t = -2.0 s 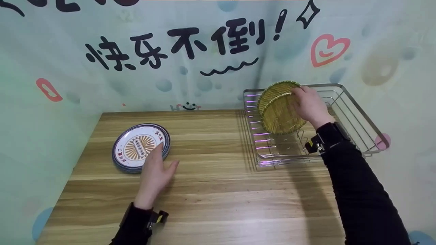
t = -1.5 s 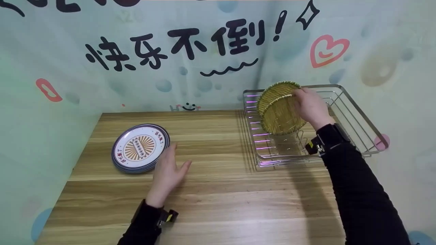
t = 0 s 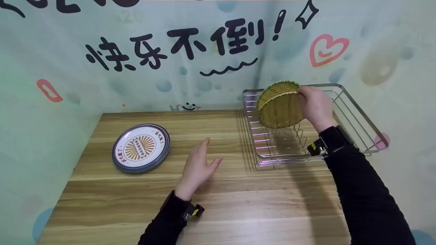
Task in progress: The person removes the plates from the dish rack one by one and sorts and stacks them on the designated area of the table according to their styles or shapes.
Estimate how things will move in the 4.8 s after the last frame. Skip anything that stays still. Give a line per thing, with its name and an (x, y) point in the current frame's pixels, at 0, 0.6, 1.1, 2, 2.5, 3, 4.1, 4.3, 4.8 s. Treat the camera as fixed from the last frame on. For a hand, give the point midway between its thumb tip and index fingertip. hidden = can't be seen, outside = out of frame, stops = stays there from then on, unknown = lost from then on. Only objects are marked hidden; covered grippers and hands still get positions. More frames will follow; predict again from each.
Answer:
round woven bamboo plate: (283, 110) (280, 101) (274, 99) (255, 108) (246, 116) (240, 121) (222, 122) (219, 124) (216, 131)
left hand: (213, 143) (215, 142) (216, 139) (217, 121) (218, 115) (211, 118) (194, 118) (192, 120) (191, 125)
right hand: (298, 89) (301, 81) (299, 80) (281, 89) (272, 95) (265, 101) (259, 107) (260, 108) (259, 116)

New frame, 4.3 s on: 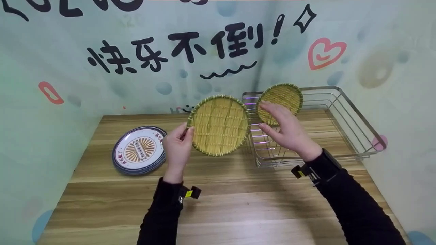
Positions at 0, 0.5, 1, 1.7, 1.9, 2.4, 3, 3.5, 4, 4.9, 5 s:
round woven bamboo plate: (219, 126) (216, 133) (216, 142) (216, 146) stops
left hand: (192, 122) (191, 127) (195, 135) (196, 139) (197, 140) (197, 140) (195, 139) (192, 136) (193, 137) (195, 141) (195, 142)
right hand: (259, 111) (258, 118) (259, 123) (261, 127) (261, 127) (262, 128) (263, 129) (264, 128) (266, 123) (272, 113) (273, 112)

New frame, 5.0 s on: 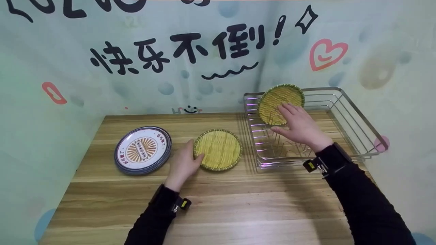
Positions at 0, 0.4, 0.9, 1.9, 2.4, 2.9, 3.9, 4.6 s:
left hand: (197, 142) (201, 145) (203, 148) (212, 153) (217, 154) (221, 153) (227, 149) (230, 144)
right hand: (275, 113) (278, 109) (281, 104) (283, 95) (282, 91) (285, 88) (290, 86) (291, 87)

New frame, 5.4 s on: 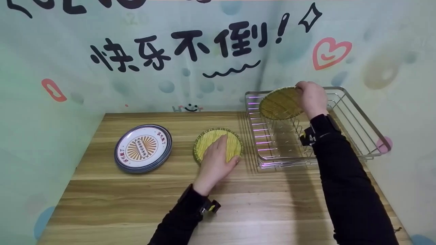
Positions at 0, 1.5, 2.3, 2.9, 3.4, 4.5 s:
round woven bamboo plate: (283, 103) (286, 88) (275, 91) (264, 100) (255, 107) (246, 116)
left hand: (231, 141) (224, 127) (223, 125) (223, 122) (225, 117) (219, 119)
right hand: (296, 85) (306, 66) (298, 68) (287, 77) (278, 84) (268, 92)

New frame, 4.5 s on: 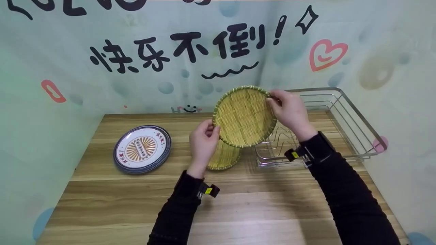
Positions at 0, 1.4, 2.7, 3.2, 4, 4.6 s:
round woven bamboo plate: (245, 116) (231, 123) (218, 134) (219, 137) (217, 143) (217, 146)
left hand: (218, 120) (203, 123) (193, 133) (194, 135) (195, 140) (196, 142)
right hand: (266, 93) (257, 106) (263, 121) (264, 124) (265, 130) (267, 132)

